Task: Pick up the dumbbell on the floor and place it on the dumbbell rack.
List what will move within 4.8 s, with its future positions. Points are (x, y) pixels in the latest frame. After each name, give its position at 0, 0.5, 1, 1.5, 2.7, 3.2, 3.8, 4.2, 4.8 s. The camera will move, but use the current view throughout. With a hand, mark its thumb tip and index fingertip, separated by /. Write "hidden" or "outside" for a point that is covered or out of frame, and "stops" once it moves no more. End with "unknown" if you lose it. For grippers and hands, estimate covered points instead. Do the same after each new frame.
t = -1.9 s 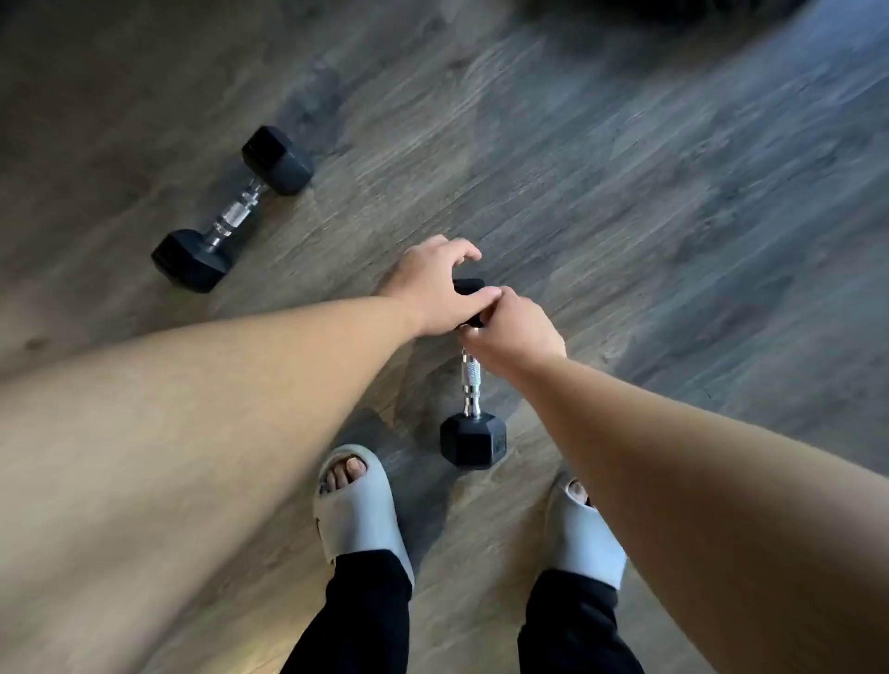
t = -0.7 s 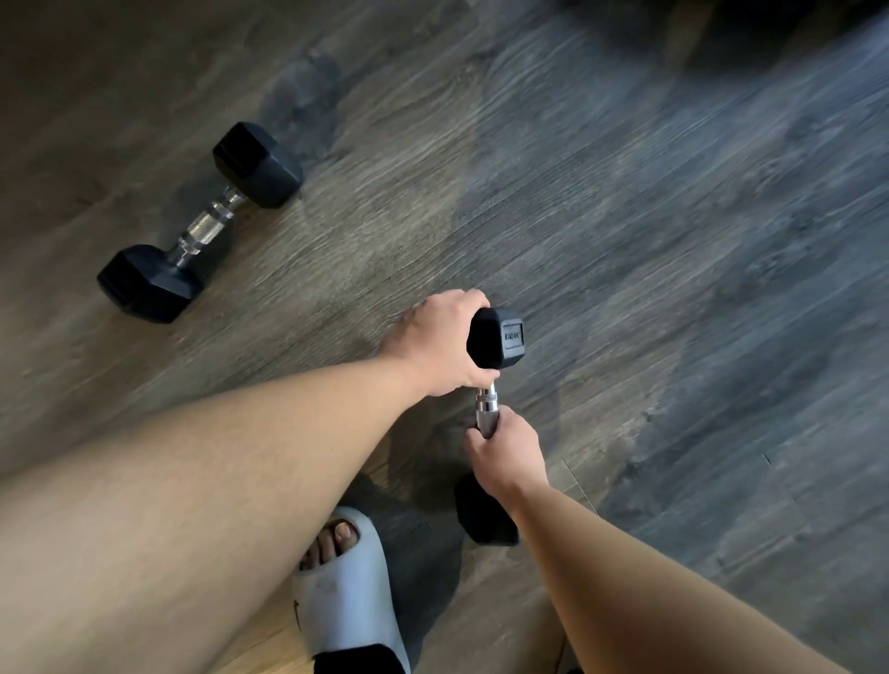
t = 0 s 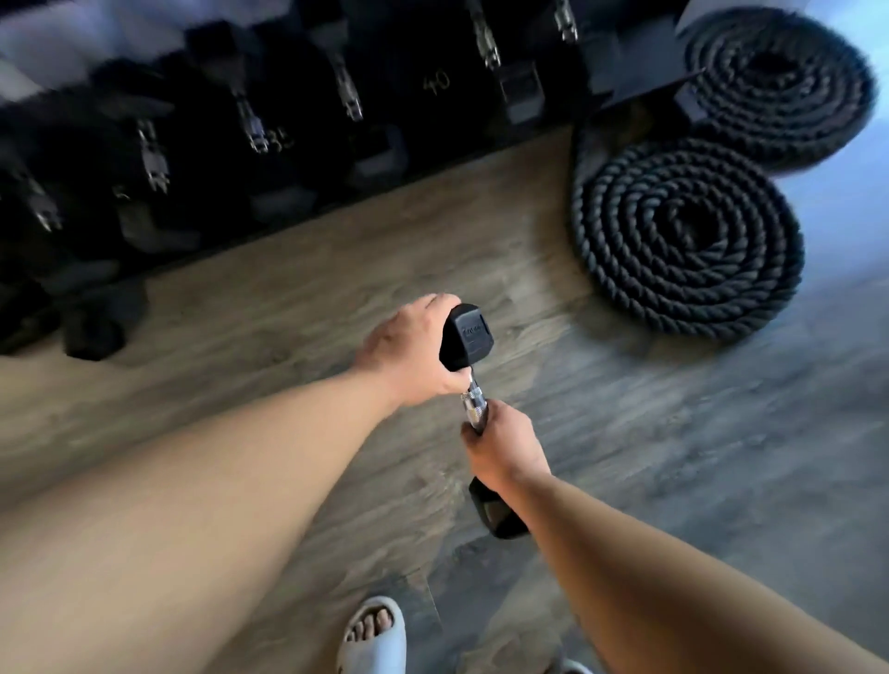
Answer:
black hex dumbbell with chrome handle: (481, 421) (260, 100) hidden hidden outside outside outside outside outside
left hand: (467, 368)/(457, 309) outside unknown
right hand: (469, 420)/(476, 425) (335, 204)/(342, 201) unknown

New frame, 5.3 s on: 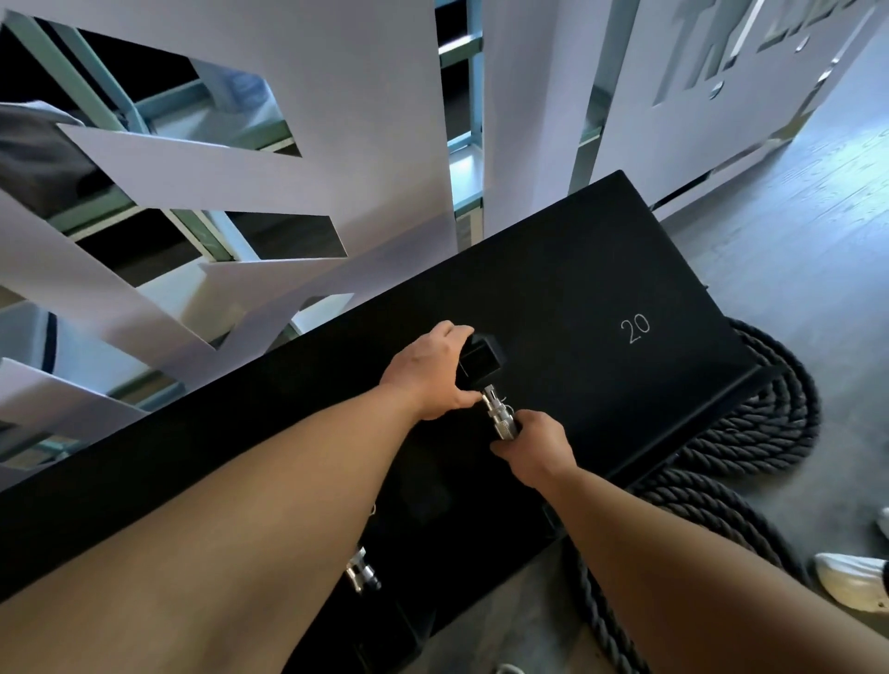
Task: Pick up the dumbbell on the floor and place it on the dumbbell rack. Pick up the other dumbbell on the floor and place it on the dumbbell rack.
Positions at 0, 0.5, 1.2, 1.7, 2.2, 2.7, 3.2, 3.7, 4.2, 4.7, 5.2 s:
left hand: (481, 393)/(469, 326) (446, 367)/(428, 336) unknown
right hand: (499, 447)/(508, 441) (484, 424)/(505, 394) outside unknown

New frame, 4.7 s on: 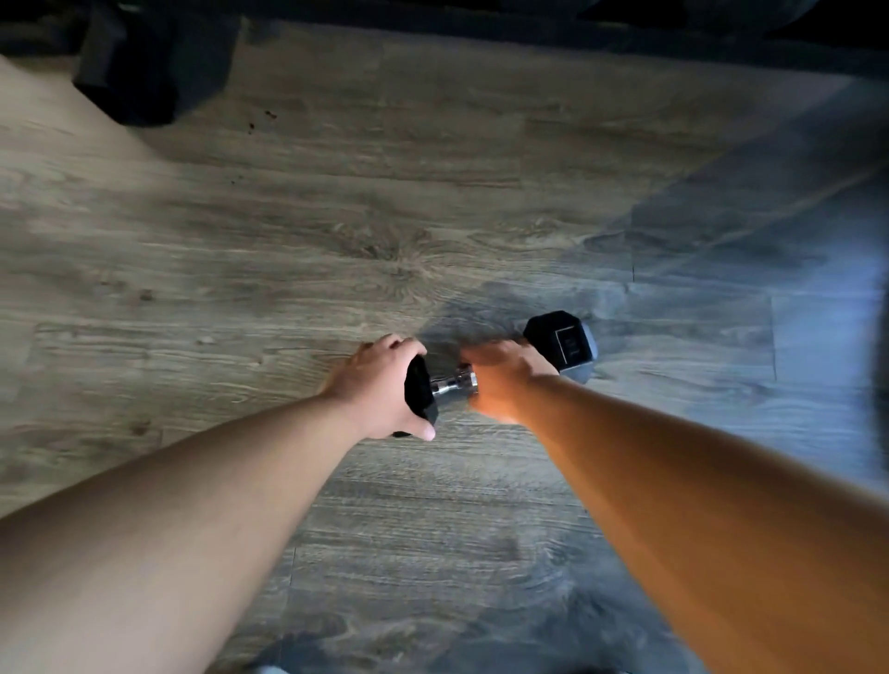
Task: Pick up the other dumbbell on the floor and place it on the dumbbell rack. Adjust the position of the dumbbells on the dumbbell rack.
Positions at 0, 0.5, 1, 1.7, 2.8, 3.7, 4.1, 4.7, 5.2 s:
black hex dumbbell with chrome handle: (486, 375) (509, 381) outside hidden hidden hidden hidden hidden hidden
left hand: (437, 436)/(423, 356) (433, 436)/(442, 345) unknown
right hand: (477, 387)/(469, 371) (491, 396)/(485, 379) outside/(833, 135) unknown

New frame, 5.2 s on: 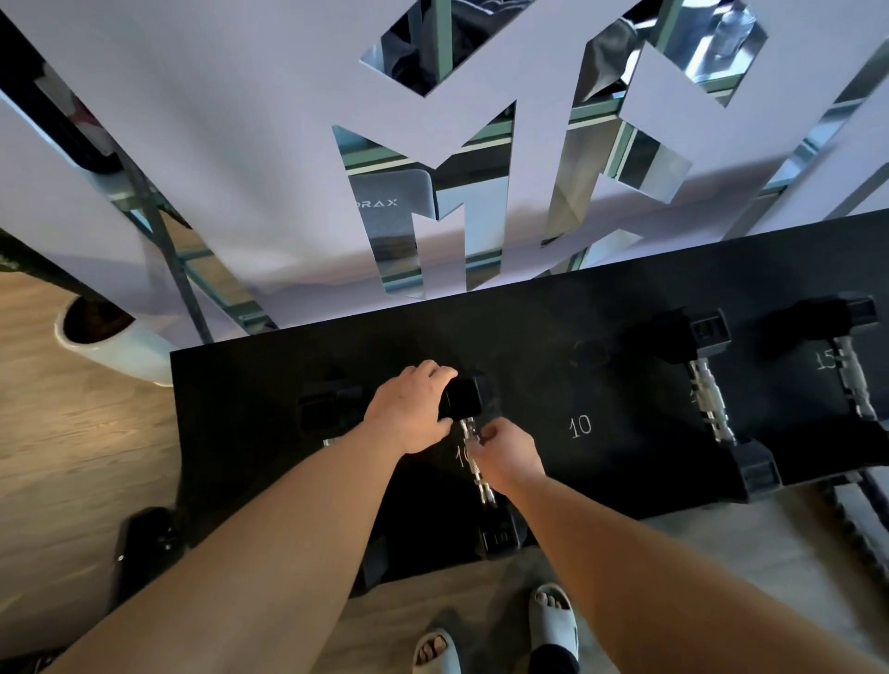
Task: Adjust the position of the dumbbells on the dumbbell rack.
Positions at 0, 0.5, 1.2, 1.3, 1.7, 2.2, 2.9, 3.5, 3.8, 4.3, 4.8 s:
larger black hex dumbbell with chrome handle: (335, 470) (335, 470) (335, 470) (335, 470) (335, 470) (345, 482) (360, 481) (387, 486) (438, 484) (599, 459) (763, 423)
left hand: (450, 417)/(452, 369) (420, 440)/(420, 392) (283, 565)/(275, 482) (280, 549)/(276, 465) (284, 478)/(288, 404) (316, 441)/(324, 374) (340, 438)/(348, 373) (350, 442)/(355, 364) (428, 434)/(438, 345) (648, 415)/(644, 302) outside/(877, 254)
right hand: (473, 439)/(480, 437) (471, 471)/(473, 470) (398, 618)/(404, 600) (382, 601)/(390, 582) (332, 528)/(351, 502) (317, 484)/(353, 460) (321, 475)/(336, 479) (344, 488)/(352, 489) (409, 480)/(415, 481) (593, 464)/(601, 470) (793, 429)/(794, 429)

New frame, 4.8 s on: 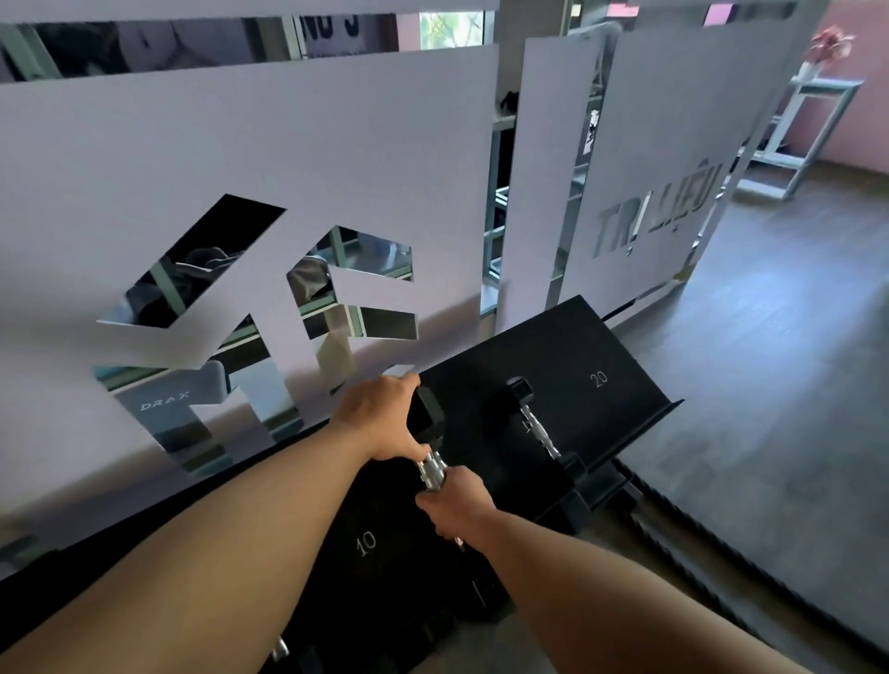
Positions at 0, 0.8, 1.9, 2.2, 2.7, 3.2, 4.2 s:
larger black hex dumbbell with chrome handle: (442, 493) (521, 403) (586, 364) (597, 365) (601, 377) stops
left hand: (435, 446)/(416, 382) (516, 362)/(499, 323) (582, 335)/(567, 308) (594, 337)/(582, 311) (594, 348)/(578, 327) (599, 351)/(582, 326) (580, 339)/(557, 320)
right hand: (427, 495)/(434, 494) (509, 406)/(512, 408) (574, 373)/(579, 371) (587, 373)/(591, 372) (591, 383)/(596, 384) (594, 385)/(600, 388) (579, 373)/(581, 362)

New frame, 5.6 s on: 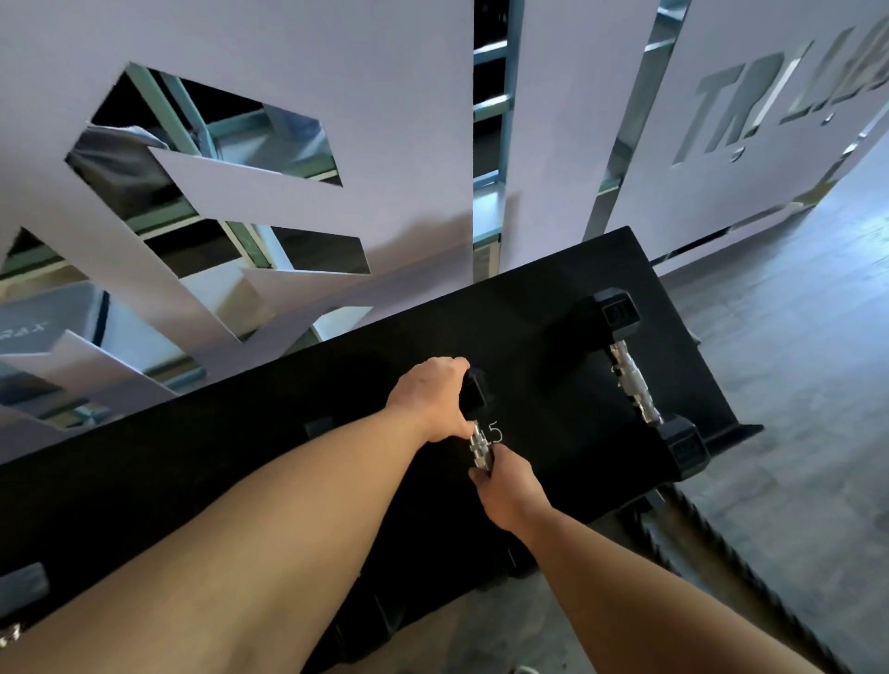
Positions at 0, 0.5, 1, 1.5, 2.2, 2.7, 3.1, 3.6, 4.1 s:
black hex dumbbell with chrome handle: (486, 466) (342, 495) outside outside outside outside (130, 625) (189, 599) (179, 602)
left hand: (475, 426)/(462, 376) (331, 437)/(320, 364) outside outside outside outside (128, 575)/(136, 500) (182, 555)/(189, 480) (176, 556)/(178, 481)
right hand: (471, 470)/(475, 471) (342, 488)/(347, 494) outside outside outside outside (150, 616)/(153, 622) (199, 598)/(212, 594) (191, 600)/(199, 601)

